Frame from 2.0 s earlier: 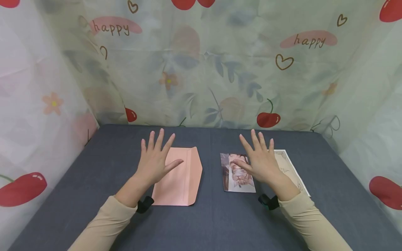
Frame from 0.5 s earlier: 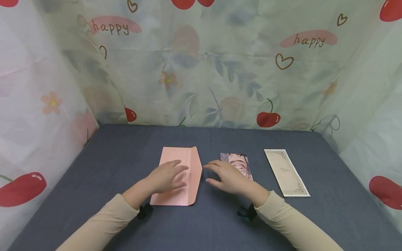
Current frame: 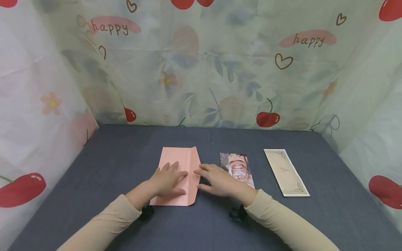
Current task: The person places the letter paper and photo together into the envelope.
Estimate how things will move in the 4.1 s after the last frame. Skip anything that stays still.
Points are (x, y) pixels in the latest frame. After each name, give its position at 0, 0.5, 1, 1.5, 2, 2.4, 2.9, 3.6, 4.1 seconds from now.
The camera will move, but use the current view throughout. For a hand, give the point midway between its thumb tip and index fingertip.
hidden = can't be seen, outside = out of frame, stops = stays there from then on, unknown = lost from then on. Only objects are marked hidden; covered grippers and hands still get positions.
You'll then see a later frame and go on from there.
left hand: (187, 180) (187, 181) (188, 182) (187, 184) (186, 188) stops

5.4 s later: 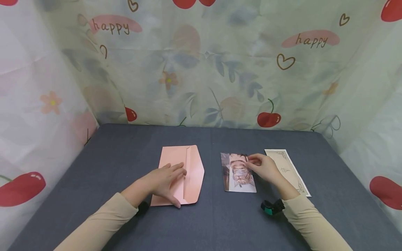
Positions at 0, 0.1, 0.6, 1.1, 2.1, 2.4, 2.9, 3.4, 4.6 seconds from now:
glossy photo: (238, 172) (238, 172) (238, 172) (238, 172) (238, 173) (239, 173) (236, 169) (233, 168) (220, 169)
right hand: (245, 160) (247, 160) (248, 167) (247, 168) (247, 168) (247, 165) (246, 162) (242, 160) (230, 161)

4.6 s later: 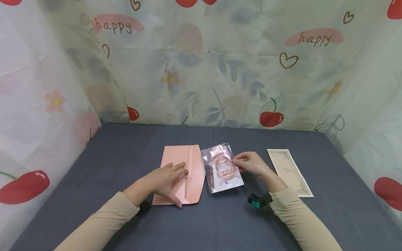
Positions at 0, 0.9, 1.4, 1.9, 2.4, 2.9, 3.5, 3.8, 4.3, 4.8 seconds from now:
glossy photo: (222, 168) (214, 171) (210, 169) (206, 170) (200, 170) (197, 171) (194, 171) (193, 171) stops
right hand: (232, 160) (224, 161) (221, 162) (217, 162) (211, 163) (206, 163) (202, 162) (200, 163) (196, 165) (194, 165)

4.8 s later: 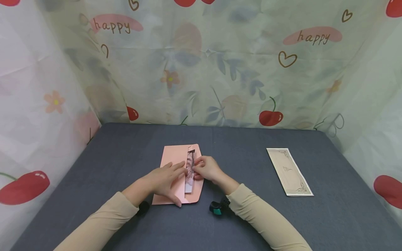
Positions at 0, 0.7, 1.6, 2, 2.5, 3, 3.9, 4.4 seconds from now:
right hand: (193, 165) (190, 165) (189, 166) (189, 166) (188, 166) (188, 165) (195, 166) (206, 165)

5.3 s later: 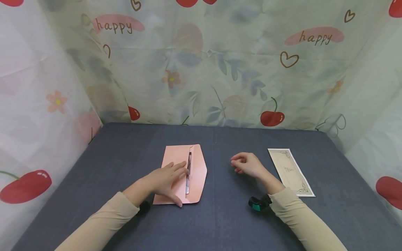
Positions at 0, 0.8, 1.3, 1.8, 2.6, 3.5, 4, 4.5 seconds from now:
folded cream letter paper: (290, 172) (290, 172) (290, 172) (290, 172) (289, 172) (286, 169) (279, 163) (272, 160)
right hand: (231, 160) (257, 153) (277, 151) (290, 158) (291, 166) (288, 158) (281, 151) (274, 148)

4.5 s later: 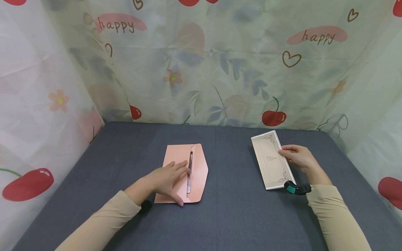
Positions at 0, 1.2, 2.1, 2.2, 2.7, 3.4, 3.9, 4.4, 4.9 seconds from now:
folded cream letter paper: (273, 160) (252, 163) (233, 168) (232, 168) (223, 170) (215, 170) (210, 169) (208, 169) (201, 170)
right hand: (275, 148) (255, 150) (237, 155) (235, 155) (227, 157) (220, 157) (217, 157) (214, 157) (209, 158)

